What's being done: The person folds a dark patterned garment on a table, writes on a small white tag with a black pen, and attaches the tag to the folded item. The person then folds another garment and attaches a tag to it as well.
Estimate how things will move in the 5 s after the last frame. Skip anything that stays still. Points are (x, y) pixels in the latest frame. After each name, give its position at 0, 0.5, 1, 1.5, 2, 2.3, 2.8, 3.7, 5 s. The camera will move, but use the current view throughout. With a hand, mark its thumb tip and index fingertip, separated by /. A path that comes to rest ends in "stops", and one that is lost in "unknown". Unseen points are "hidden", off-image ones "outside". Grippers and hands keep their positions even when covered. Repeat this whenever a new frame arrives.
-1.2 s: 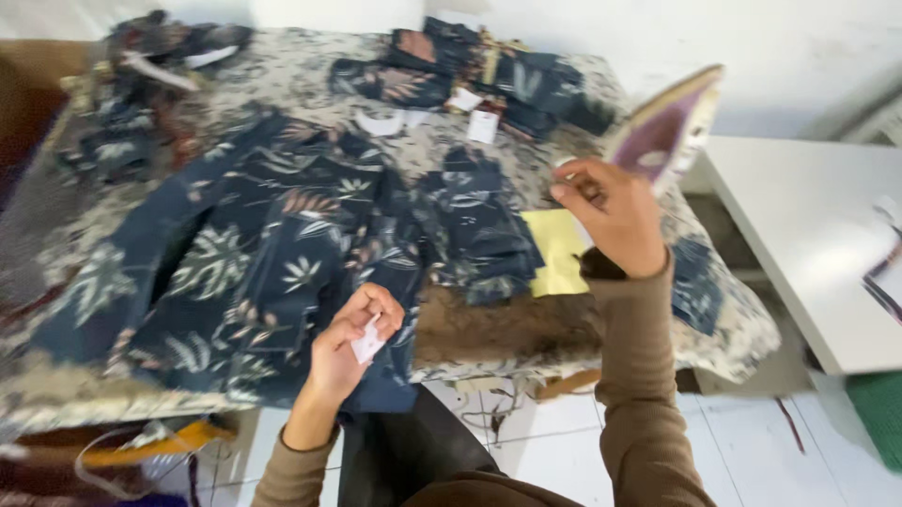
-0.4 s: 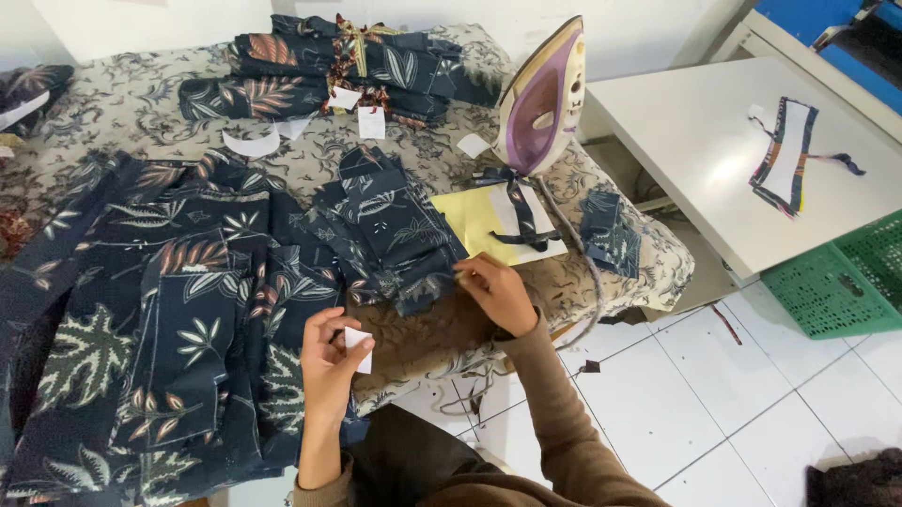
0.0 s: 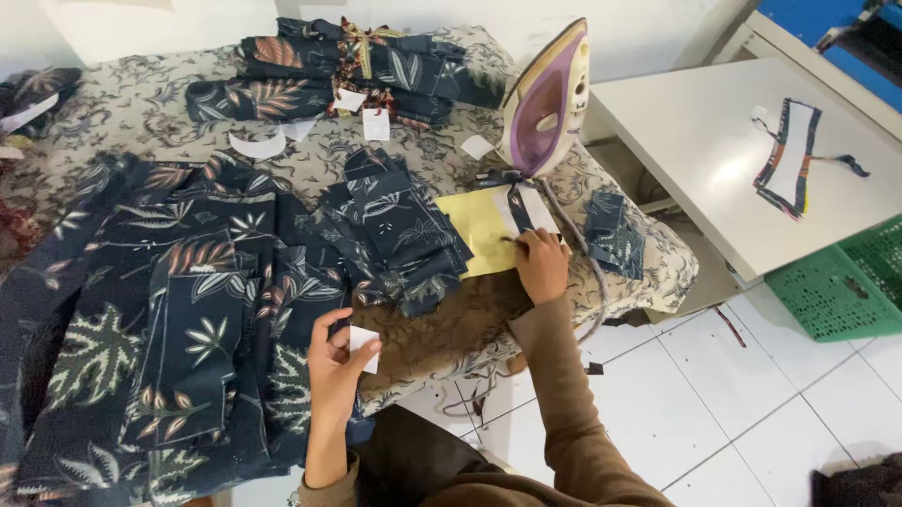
small white paper tag: (364, 348) (356, 338) (385, 341) (384, 345) (397, 404) (385, 412) (395, 424) (392, 421) (369, 423)
narrow dark fabric strip: (520, 218) (544, 257) (597, 377) (461, 410) (440, 399) (416, 419) (419, 427) (406, 428) (388, 419)
left hand: (375, 341)/(352, 311) (355, 342)/(348, 311) (373, 361)/(392, 354) (385, 354)/(371, 320) (397, 406)/(385, 377) (384, 411)/(375, 389) (389, 422)/(383, 418) (380, 420)/(375, 412) (371, 420)/(367, 417)
right hand: (522, 247)/(520, 240) (638, 288)/(629, 286) (711, 355)/(703, 355) (452, 343)/(443, 352) (425, 371)/(425, 369) (407, 403)/(403, 399) (406, 406)/(403, 404) (402, 408)/(409, 386) (399, 421)/(405, 419)

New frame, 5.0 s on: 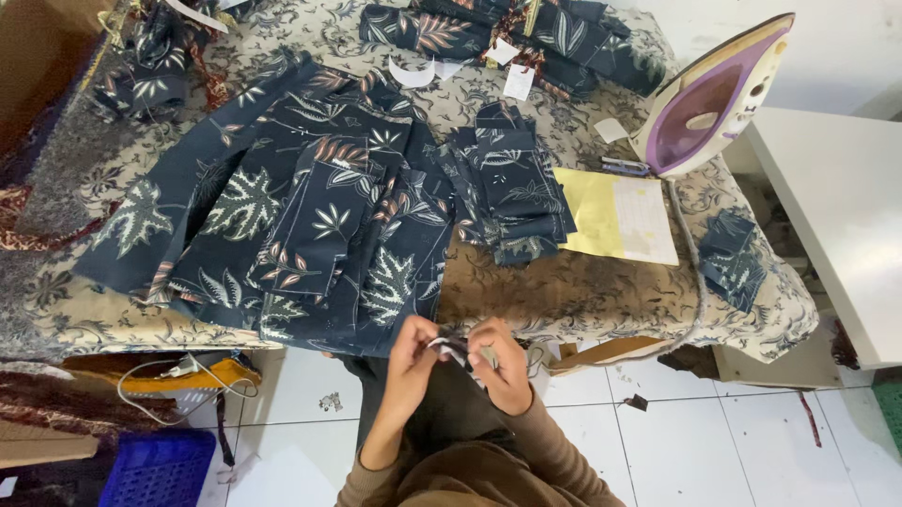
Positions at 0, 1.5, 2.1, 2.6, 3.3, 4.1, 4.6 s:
small white paper tag: (443, 346) hidden (401, 361) (414, 382) (432, 412) (419, 381) (423, 379)
narrow dark fabric strip: (457, 351) (447, 367) (412, 358) (423, 375) (445, 389) (439, 362) (430, 368)
left hand: (442, 346)/(440, 341) (433, 350)/(433, 342) (394, 344)/(394, 347) (417, 350)/(405, 342) (436, 387)/(443, 388) (431, 365)/(427, 355) (421, 359)/(417, 353)
right hand: (471, 354)/(476, 354) (452, 332)/(445, 350) (427, 360)/(432, 367) (423, 371)/(423, 362) (444, 398)/(440, 386) (440, 361)/(439, 356) (444, 363)/(442, 370)

